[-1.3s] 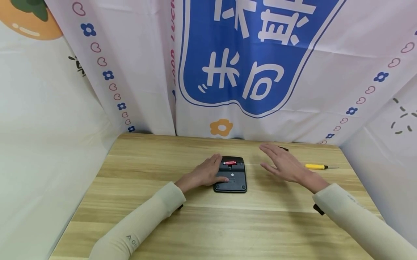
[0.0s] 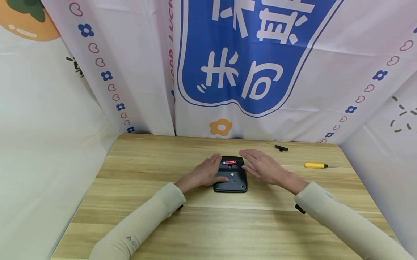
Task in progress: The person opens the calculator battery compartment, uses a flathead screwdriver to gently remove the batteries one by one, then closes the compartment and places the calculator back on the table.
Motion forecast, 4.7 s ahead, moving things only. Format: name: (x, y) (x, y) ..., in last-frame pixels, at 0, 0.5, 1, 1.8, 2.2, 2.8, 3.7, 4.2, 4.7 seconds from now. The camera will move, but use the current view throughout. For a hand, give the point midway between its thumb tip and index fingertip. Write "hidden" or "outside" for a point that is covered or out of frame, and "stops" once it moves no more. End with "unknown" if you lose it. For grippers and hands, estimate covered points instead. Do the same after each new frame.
right hand: (235, 160) (230, 162) (227, 161) (223, 162) (222, 164) (221, 162) (223, 166) stops

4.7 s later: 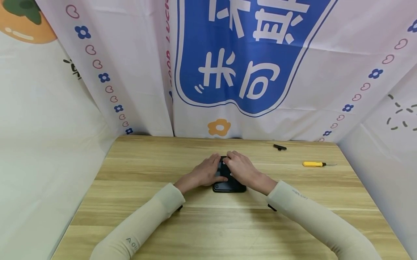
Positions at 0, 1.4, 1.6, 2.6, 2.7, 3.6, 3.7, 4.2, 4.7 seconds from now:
red battery: hidden (230, 156) (231, 157) (233, 158) (234, 158) (246, 158) (248, 158) (258, 157) (267, 157)
right hand: (221, 166) (223, 155) (224, 154) (226, 156) (227, 156) (239, 156) (241, 156) (249, 156) (258, 155)

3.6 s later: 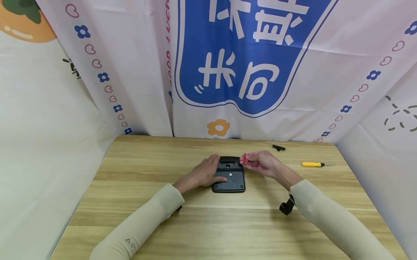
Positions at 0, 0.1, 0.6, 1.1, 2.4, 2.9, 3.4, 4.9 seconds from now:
red battery: (246, 158) (248, 158) (257, 157) (266, 157) (285, 155) (290, 154) (292, 154) (294, 157)
right hand: (238, 156) (240, 156) (249, 156) (257, 155) (276, 153) (282, 151) (285, 152) (283, 157)

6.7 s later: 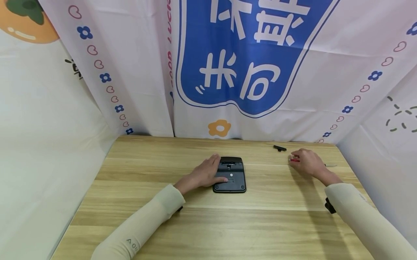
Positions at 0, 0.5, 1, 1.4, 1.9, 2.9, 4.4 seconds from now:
right hand: (284, 158) (281, 154) (277, 150) (274, 149) (273, 148) (271, 147) (272, 143)

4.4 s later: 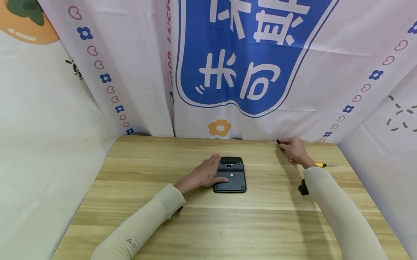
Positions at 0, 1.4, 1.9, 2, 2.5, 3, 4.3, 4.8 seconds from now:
black plastic battery cover: (279, 142) (275, 146) (271, 147) (270, 148) (264, 150) (260, 151) (250, 156) (248, 157)
right hand: (273, 143) (271, 144) (266, 145) (265, 145) (259, 147) (254, 148) (245, 153) (243, 154)

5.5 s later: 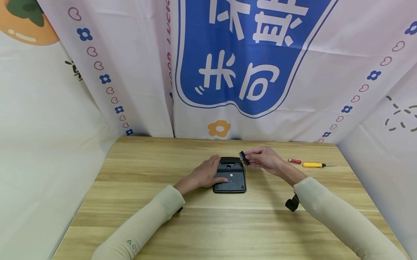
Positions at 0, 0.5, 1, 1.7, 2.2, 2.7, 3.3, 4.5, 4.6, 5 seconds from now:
black plastic battery cover: (244, 158) (240, 160) (236, 158) (231, 160) (230, 162) stops
right hand: (239, 155) (235, 157) (230, 157) (225, 159) (223, 162) (222, 165) (221, 166) (221, 164) stops

